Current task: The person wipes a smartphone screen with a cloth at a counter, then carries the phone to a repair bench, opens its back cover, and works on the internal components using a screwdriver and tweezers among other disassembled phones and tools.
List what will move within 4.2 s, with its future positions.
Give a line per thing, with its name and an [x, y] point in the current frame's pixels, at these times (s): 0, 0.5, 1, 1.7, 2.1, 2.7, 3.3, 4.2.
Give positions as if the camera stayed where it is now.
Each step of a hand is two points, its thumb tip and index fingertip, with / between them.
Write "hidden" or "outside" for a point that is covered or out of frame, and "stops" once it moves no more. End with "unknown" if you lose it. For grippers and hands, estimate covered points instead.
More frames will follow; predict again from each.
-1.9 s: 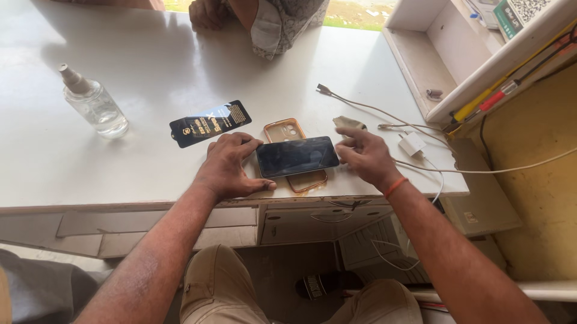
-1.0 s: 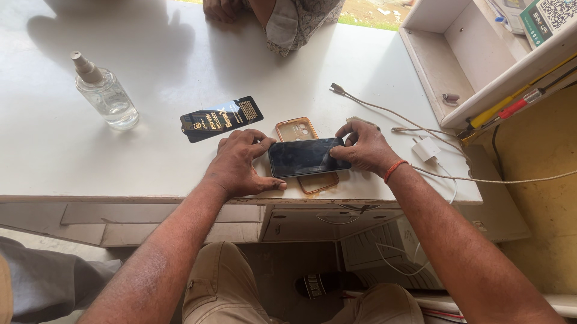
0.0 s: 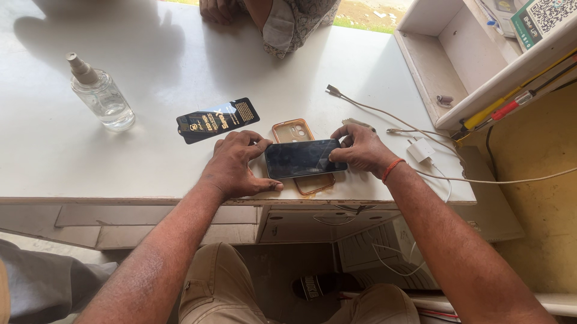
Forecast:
right hand: [334, 157]/[334, 142] [321, 160]/[333, 143] [332, 161]/[332, 145] [336, 162]/[332, 145] [328, 163]/[330, 146] [333, 162]/[330, 144] stops

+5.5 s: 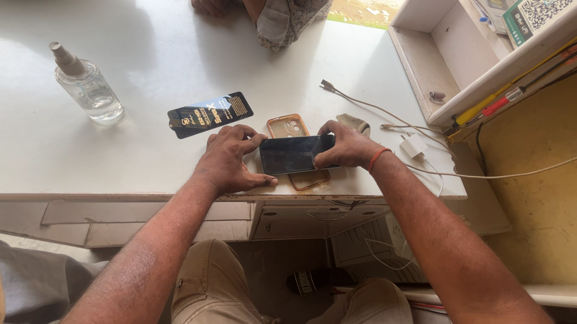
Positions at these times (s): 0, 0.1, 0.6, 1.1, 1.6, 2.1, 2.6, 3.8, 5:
right hand: [320, 164]/[321, 140] [316, 165]/[320, 138] [303, 166]/[322, 134] [285, 170]/[311, 128] [338, 141]/[335, 138] [286, 139]/[296, 131] [265, 144]/[282, 142] [269, 139]/[277, 136] [262, 159]/[276, 135]

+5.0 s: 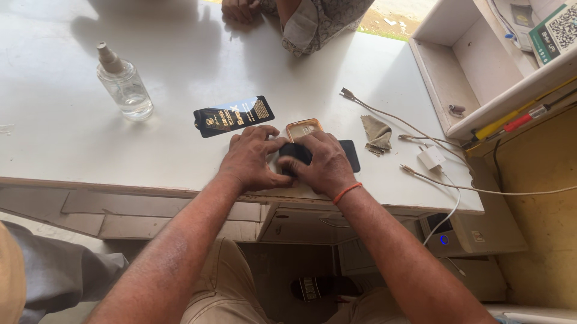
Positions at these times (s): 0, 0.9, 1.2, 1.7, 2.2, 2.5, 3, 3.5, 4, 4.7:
dark smartphone with light rim: [321, 157] [315, 156] [319, 152] [318, 155] [312, 152] [315, 152] [317, 153] [309, 153] [305, 152] [309, 148]
small beige cloth: [377, 133] [339, 147] [301, 152] [301, 139] [297, 147] [302, 140] [335, 133] [330, 135] [324, 139] [314, 157]
left hand: [290, 187]/[285, 144] [293, 185]/[279, 145] [290, 184]/[280, 148] [292, 186]/[279, 153] [288, 180]/[274, 152] [288, 178]/[276, 149] [297, 183]/[280, 145] [290, 181]/[273, 147] stops
right hand: [282, 165]/[295, 143] [343, 158]/[338, 146] [296, 182]/[298, 151] [291, 165]/[292, 142] [278, 175]/[279, 152] [278, 164]/[284, 140] [320, 155]/[329, 128] [323, 156]/[332, 132] [313, 158]/[315, 139] [291, 201]/[296, 164]

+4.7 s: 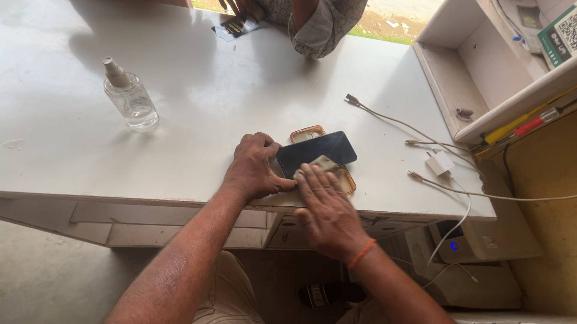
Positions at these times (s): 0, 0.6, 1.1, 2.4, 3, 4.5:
small beige cloth: [322, 166] [347, 140] [311, 152] [311, 170] [374, 160] [374, 160]
left hand: [291, 184]/[277, 153] [296, 189]/[276, 151] [293, 184]/[277, 155] [292, 192]/[280, 150] [291, 182]/[281, 149] [282, 166]/[276, 132]
right hand: [300, 209]/[303, 172] [335, 151]/[343, 131] [288, 181]/[281, 156] [310, 184]/[304, 184] [297, 193]/[291, 161] [317, 176]/[334, 131]

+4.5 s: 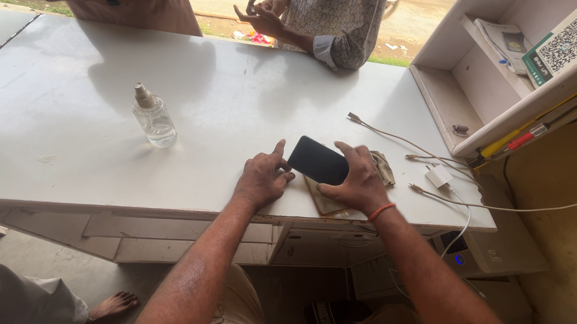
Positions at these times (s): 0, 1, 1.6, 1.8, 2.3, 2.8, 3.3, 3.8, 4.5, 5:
dark smartphone with light rim: [323, 163] [317, 156] [317, 157] [317, 158] [295, 150] [276, 128] [274, 135] [243, 131] hidden hidden
clear orange-edged phone case: [326, 192] [299, 175] [297, 175] [299, 176] [283, 157] [262, 131] [256, 136] hidden hidden hidden
left hand: [290, 177]/[284, 146] [310, 203]/[294, 151] [318, 215]/[299, 151] [316, 223]/[295, 153] [302, 191]/[275, 140] [272, 160]/[256, 137] [297, 182]/[287, 153] [278, 190]/[272, 151] outside outside
right hand: [323, 186]/[338, 145] [323, 187]/[328, 150] [348, 149]/[323, 145] [345, 148]/[321, 148] [317, 131]/[307, 148] [312, 183]/[315, 162] [338, 238]/[355, 200] [324, 249]/[341, 216] outside outside

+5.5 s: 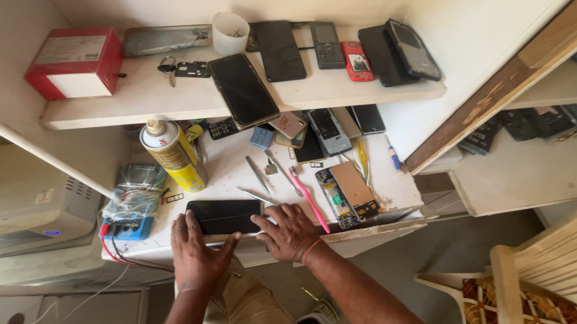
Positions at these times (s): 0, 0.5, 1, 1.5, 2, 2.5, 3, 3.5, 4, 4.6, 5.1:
large black smartphone: [225, 217] [226, 217] [227, 217] [227, 216] [225, 216] [226, 216] [226, 216] [226, 216] [226, 216] [218, 214] [199, 213]
copper-backed phone display panel: [354, 189] [354, 189] [354, 189] [354, 189] [350, 186] [362, 179] [374, 175] [373, 176] [373, 170] [366, 173] [366, 173]
pink toothbrush: [309, 200] [309, 200] [309, 200] [309, 200] [309, 200] [309, 200] [309, 200] [309, 200] [309, 200] [303, 191] [288, 153]
metal tweezers: [257, 196] [257, 196] [257, 196] [257, 196] [257, 196] [257, 196] [257, 196] [257, 196] [257, 196] [257, 196] [253, 167]
left hand: [236, 235]/[186, 212] [231, 236]/[188, 212] [219, 240]/[186, 211] [210, 238]/[186, 212] [209, 240]/[188, 212] [209, 239]/[187, 211] [210, 240]/[181, 212] [210, 242]/[175, 213] [223, 242]/[190, 207] [261, 228]/[261, 211] [260, 229]/[242, 212]
right hand: [260, 237]/[254, 216] [261, 237]/[254, 216] [261, 235]/[256, 215] [269, 232]/[267, 211] [351, 212]/[360, 187] [368, 194]/[369, 184] [392, 176]/[391, 177] [374, 186]/[377, 176] [373, 186]/[377, 177] [307, 198]/[304, 188] [266, 176]/[263, 164]

